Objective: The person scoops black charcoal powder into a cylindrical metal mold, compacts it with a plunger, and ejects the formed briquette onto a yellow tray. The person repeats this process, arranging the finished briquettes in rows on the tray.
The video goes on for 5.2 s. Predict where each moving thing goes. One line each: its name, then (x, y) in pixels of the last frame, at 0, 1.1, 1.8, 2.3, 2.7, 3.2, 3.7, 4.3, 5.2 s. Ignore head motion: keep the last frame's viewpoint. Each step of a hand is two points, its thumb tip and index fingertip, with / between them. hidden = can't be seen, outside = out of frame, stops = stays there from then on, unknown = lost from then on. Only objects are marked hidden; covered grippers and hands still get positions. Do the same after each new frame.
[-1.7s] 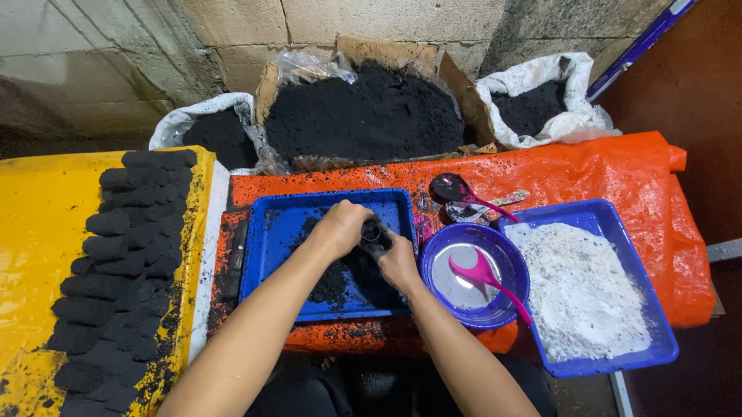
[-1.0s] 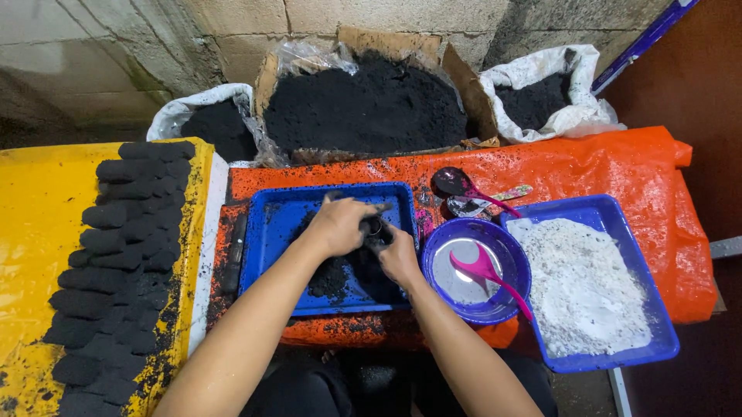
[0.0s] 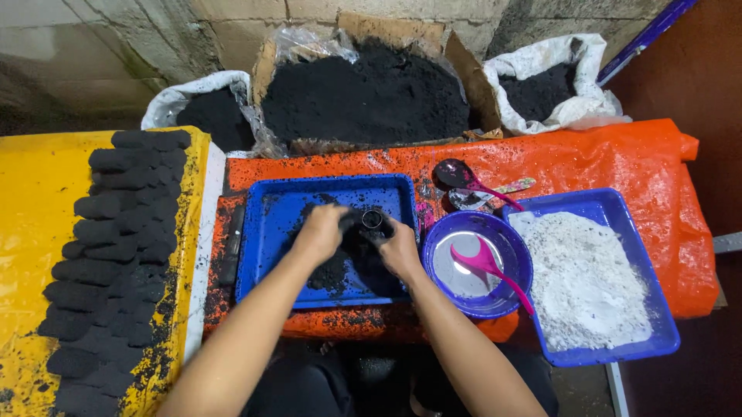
left hand: (337, 227)/(351, 220) (354, 214)/(367, 216) (357, 219)/(375, 205) (345, 259)/(354, 253) (347, 208)/(359, 204) (367, 209)/(377, 204) (361, 207)/(378, 198) (369, 225)/(368, 221) (373, 223)/(372, 215)

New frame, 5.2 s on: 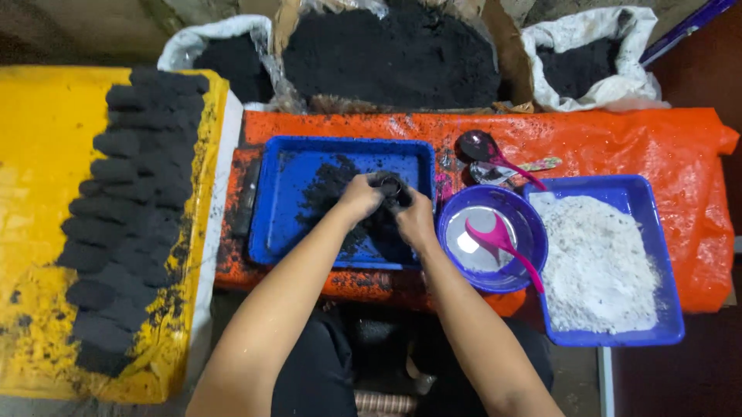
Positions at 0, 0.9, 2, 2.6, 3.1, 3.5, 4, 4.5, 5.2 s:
cylindrical metal mold: (391, 190) (387, 192) (390, 188) (398, 187) (389, 189) (384, 194) (380, 196) (377, 197) (384, 186)
black plunger rod: (246, 199) (236, 198) (221, 203) (228, 180) (329, 126) (403, 157) (397, 165) (397, 170) (391, 162)
left hand: (394, 187)/(393, 180) (383, 206)/(380, 184) (390, 200)/(386, 182) (390, 211)/(389, 183) (385, 209)/(383, 179) (382, 203)/(385, 184) (377, 198)/(380, 186) (380, 202)/(387, 187) (399, 198)/(389, 175)
right hand: (388, 202)/(390, 192) (229, 240)/(228, 228) (215, 207)/(212, 181) (231, 198)/(223, 186) (329, 134)/(329, 122) (414, 153)/(416, 140) (405, 158)/(398, 145) (407, 167)/(401, 156) (391, 158)/(394, 153)

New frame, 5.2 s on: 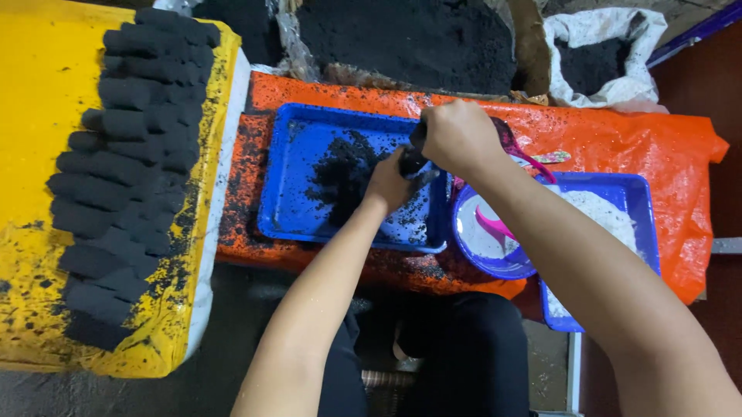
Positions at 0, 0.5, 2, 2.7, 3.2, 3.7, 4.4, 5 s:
black plunger rod: (419, 141) (416, 137) (419, 148) (410, 141) (404, 139) (410, 135) (408, 153) (403, 146)
left hand: (425, 179)/(416, 155) (430, 162)/(426, 165) (420, 166)/(413, 174) (428, 168)/(421, 151) (421, 162)/(413, 143) (420, 170)/(410, 148) (416, 183)/(409, 177) (435, 177)/(424, 161)
right hand: (429, 137)/(431, 132) (427, 132)/(428, 133) (422, 143)/(426, 131) (423, 154)/(419, 128) (413, 149)/(416, 131) (428, 130)/(430, 130) (411, 154)/(414, 139) (412, 163)/(415, 136)

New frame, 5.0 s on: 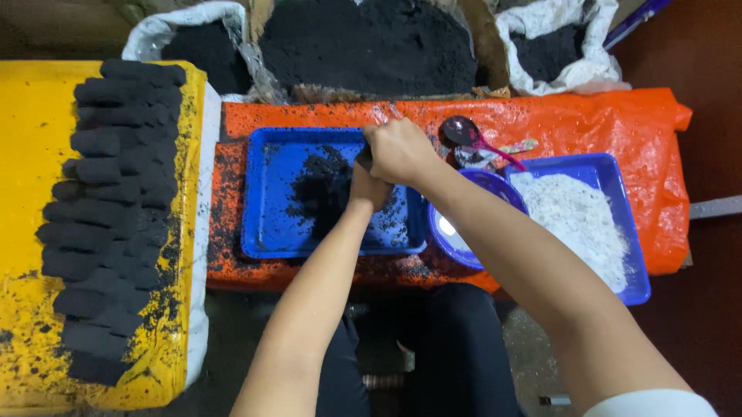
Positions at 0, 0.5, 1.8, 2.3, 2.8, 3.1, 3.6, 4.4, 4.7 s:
black plunger rod: (365, 156) (361, 156) (364, 176) (358, 166) (359, 167) (357, 166) (358, 165) (363, 179) (359, 173)
left hand: (406, 180)/(394, 166) (403, 178)/(395, 167) (378, 200)/(378, 188) (397, 190)/(396, 177) (389, 187)/(387, 172) (384, 183)/(380, 167) (374, 180)/(369, 161) (371, 198)/(377, 197) (402, 198)/(405, 197)
right hand: (376, 172)/(375, 146) (374, 165)/(373, 147) (369, 171)/(367, 162) (371, 170)/(367, 152) (366, 177)/(369, 155) (366, 170)/(367, 154) (371, 153)/(370, 156) (365, 182)/(370, 166) (371, 178)/(366, 161)

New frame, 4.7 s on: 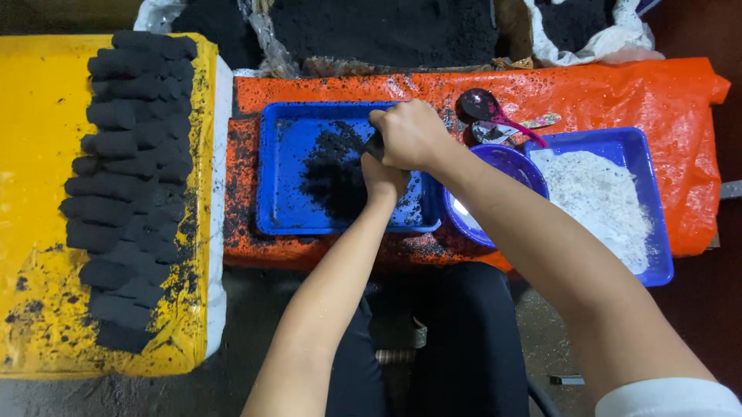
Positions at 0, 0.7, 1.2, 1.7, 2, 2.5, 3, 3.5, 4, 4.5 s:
black plunger rod: (376, 144) (379, 141) (380, 135) (383, 146) (390, 152) (383, 146) (389, 146) (393, 144) (394, 156) (403, 148)
left hand: (419, 172)/(422, 171) (414, 171)/(416, 170) (411, 174)/(413, 172) (390, 178)/(391, 173) (394, 177)/(399, 170) (421, 171)/(421, 168) (417, 172)/(417, 168) (419, 177)/(419, 169) (410, 195)/(409, 184) (413, 179)/(416, 169)
right hand: (388, 148)/(382, 131) (387, 149)/(388, 131) (384, 132)/(396, 125) (393, 157)/(381, 124) (385, 156)/(396, 144) (378, 144)/(391, 136) (386, 146)/(397, 137) (398, 134)/(407, 134) (396, 154)/(403, 136) (405, 150)/(409, 136)

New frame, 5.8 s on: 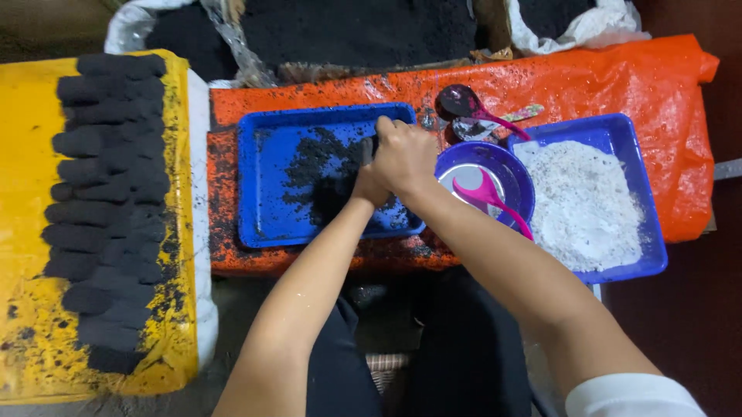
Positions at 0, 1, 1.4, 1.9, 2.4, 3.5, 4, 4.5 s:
cylindrical metal mold: hidden (336, 155) (299, 177) (232, 200) (36, 306) (19, 319) outside outside
black plunger rod: hidden (416, 132) (388, 191) (327, 257) (150, 345) outside stops
left hand: (393, 173)/(388, 161) (343, 149)/(341, 148) (275, 186)/(289, 171) (207, 166)/(226, 179) outside/(31, 292) (11, 315)/(9, 309) outside outside
right hand: (375, 128)/(383, 138) (474, 120)/(465, 124) (384, 227)/(391, 199) (342, 304)/(350, 259) (184, 382)/(189, 349) outside outside outside

